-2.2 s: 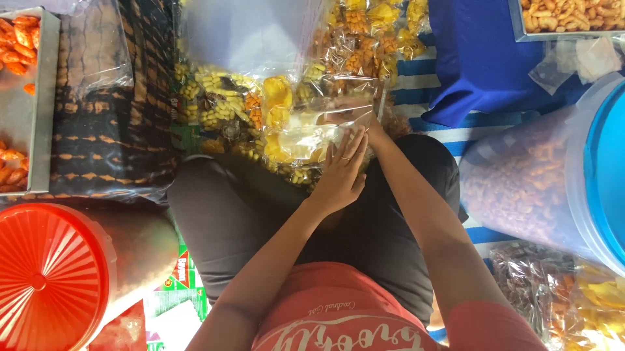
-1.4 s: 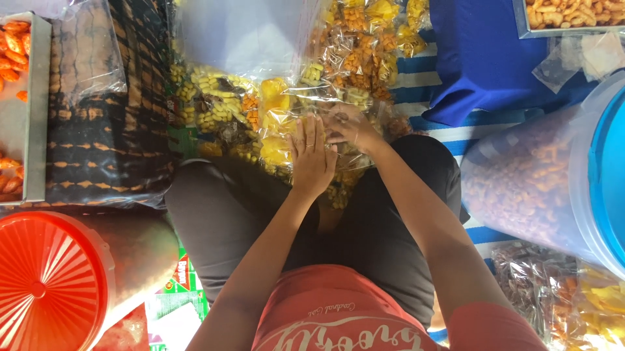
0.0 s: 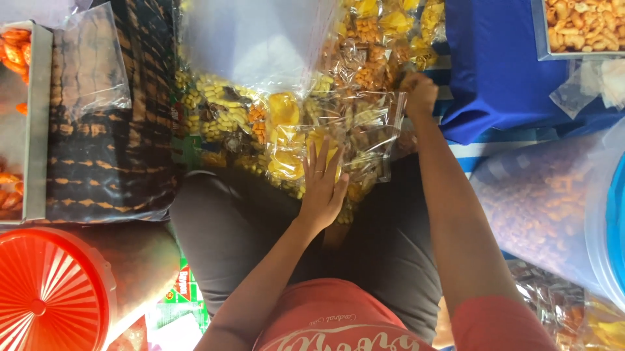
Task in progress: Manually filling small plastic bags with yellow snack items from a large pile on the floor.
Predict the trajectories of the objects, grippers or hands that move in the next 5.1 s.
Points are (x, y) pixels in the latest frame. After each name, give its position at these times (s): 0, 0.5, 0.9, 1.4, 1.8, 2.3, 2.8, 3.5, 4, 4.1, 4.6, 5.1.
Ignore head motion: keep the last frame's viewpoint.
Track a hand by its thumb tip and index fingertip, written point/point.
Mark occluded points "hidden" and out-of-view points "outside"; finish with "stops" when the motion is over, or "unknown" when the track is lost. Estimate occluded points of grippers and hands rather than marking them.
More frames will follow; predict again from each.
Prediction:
small packet of yellow chips: hidden (393, 169) (347, 210) (342, 230) (340, 243) (337, 248) (347, 248) (347, 249) (343, 241) (344, 241) (348, 219) (341, 225)
left hand: (347, 175)/(344, 145) (347, 207)/(344, 164) (345, 234)/(331, 203) (312, 214)/(318, 209) (305, 219)/(313, 218) (299, 223)/(306, 225) (305, 216)/(314, 223) (329, 230)/(328, 210) (316, 217)/(324, 223) (315, 216)/(324, 223) (320, 221)/(323, 200) (337, 232)/(336, 221)
right hand: (408, 88)/(409, 85) (396, 197)/(423, 173) (357, 228)/(369, 195) (354, 245)/(364, 229) (348, 258)/(357, 244) (366, 248)/(364, 227) (380, 214)/(369, 231) (373, 222)/(374, 224) (377, 217)/(380, 224) (378, 216)/(381, 224) (353, 230)/(364, 201) (338, 242)/(348, 216)

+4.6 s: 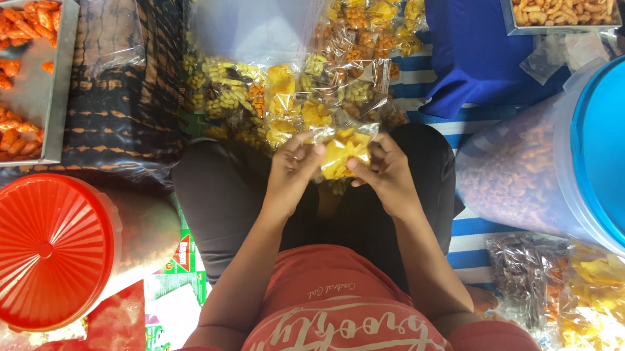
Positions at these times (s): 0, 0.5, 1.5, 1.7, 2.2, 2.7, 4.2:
small packet of yellow chips: (344, 152) (338, 158) (362, 95) (353, 97) (327, 90) (322, 88) (322, 88)
left hand: (319, 147)/(321, 140) (334, 164)/(332, 161) (331, 144)/(323, 124) (340, 141)/(330, 118) (338, 138)/(330, 113) (352, 141)/(356, 122) (346, 113)/(335, 91)
right hand: (348, 160)/(357, 141) (335, 172)/(343, 154) (366, 101)/(382, 94) (357, 106)/(372, 97) (342, 103)/(347, 87) (349, 103)/(348, 99) (399, 39)/(403, 16)

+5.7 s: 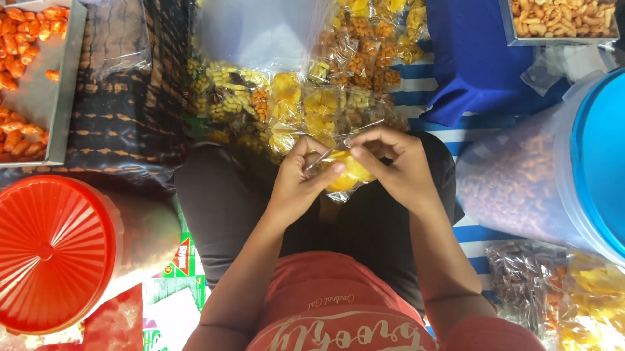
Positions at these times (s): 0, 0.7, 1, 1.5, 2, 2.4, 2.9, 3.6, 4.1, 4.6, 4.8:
small packet of yellow chips: (344, 172) (349, 162) (341, 165) (348, 158) (338, 156) (333, 165) (333, 168) (331, 166) (328, 163) (331, 174) (331, 168)
left hand: (339, 168)/(332, 155) (344, 167)/(332, 146) (348, 167)/(333, 138) (349, 172)/(332, 131) (335, 158)/(337, 146) (342, 176)/(339, 152) (326, 156)/(332, 162) (344, 181)/(341, 153) (335, 172)/(330, 147) (327, 161)/(332, 148) (329, 161)/(332, 148)
right hand: (351, 153)/(351, 146) (377, 137)/(376, 146) (339, 188)/(357, 125) (347, 168)/(360, 143) (342, 171)/(353, 151) (355, 157)/(358, 158) (353, 158)/(361, 133) (355, 166)/(357, 150) (350, 166)/(351, 158) (358, 160)/(355, 167) (372, 146)/(367, 142)

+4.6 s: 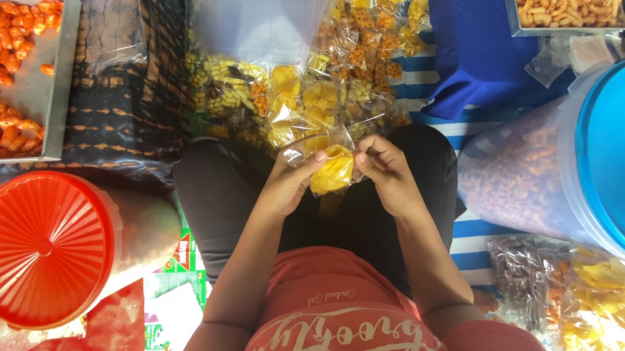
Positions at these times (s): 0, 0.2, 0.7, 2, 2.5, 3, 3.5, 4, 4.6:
small packet of yellow chips: (329, 167) (329, 160) (339, 161) (333, 167) (334, 170) (336, 178) (338, 178) (336, 172) (330, 147)
left hand: (325, 154)/(330, 140) (328, 154)/(330, 141) (309, 143)/(335, 127) (301, 136)/(338, 136) (303, 138)/(339, 141) (299, 136)/(339, 139) (299, 142)/(328, 147) (298, 146)/(331, 146) (325, 152)/(320, 124)
right hand: (357, 152)/(354, 160) (371, 138)/(366, 134) (373, 135)/(373, 134) (356, 143)/(357, 126) (355, 152)/(355, 141) (364, 147)/(359, 138) (375, 145)/(359, 149) (352, 142)/(361, 135) (310, 198)/(316, 199)

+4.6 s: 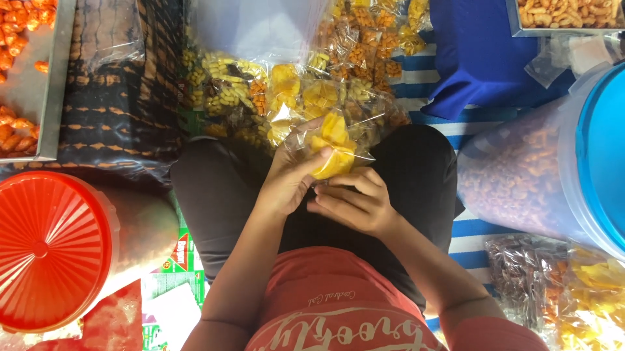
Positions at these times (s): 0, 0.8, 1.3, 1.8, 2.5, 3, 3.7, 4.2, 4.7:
small packet of yellow chips: (331, 146) (363, 153) (392, 116) (393, 96) (381, 94) (343, 95) hidden hidden hidden
left hand: (326, 151)/(321, 122) (347, 187)/(324, 125) (326, 153)/(331, 128) (369, 137)/(374, 112) (367, 143)/(368, 105) (365, 143)/(368, 102) (335, 93)/(333, 67) (344, 102)/(343, 78) (346, 99)/(347, 80)
right hand: (311, 197)/(317, 198) (357, 162)/(369, 143) (399, 106)/(388, 108) (404, 91)/(386, 83) (371, 105)/(383, 97) (357, 110)/(358, 98) (361, 88)/(346, 79) (371, 111)/(358, 102) (417, 59)/(411, 60)

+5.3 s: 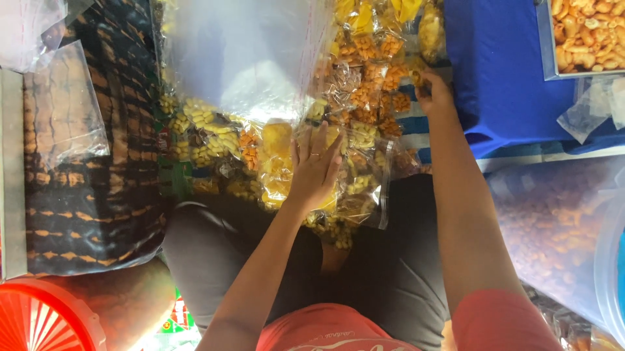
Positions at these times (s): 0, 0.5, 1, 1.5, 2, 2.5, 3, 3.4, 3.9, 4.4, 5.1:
small packet of yellow chips: (418, 74) (414, 148) (366, 230) (364, 250) (355, 319) (362, 304) (353, 323) (348, 336) outside (350, 339) (348, 244)
left hand: (340, 157)/(343, 134) (345, 190)/(342, 158) (329, 236)/(336, 212) (318, 260)/(331, 233) (321, 295)/(342, 280) (312, 272)/(333, 259) (314, 291)/(329, 275) (348, 325)/(346, 293) (344, 328)/(357, 306) (351, 346)/(367, 329) (300, 256)/(320, 240)
right hand: (423, 69)/(425, 68) (424, 161)/(425, 154) (368, 258)/(410, 232) (365, 260)/(404, 234) (371, 291)/(371, 261) (378, 256)/(384, 251) (373, 268)/(378, 257) (377, 277)/(376, 281) (396, 304)/(392, 319) (372, 282)/(383, 268) (315, 320)/(311, 324)

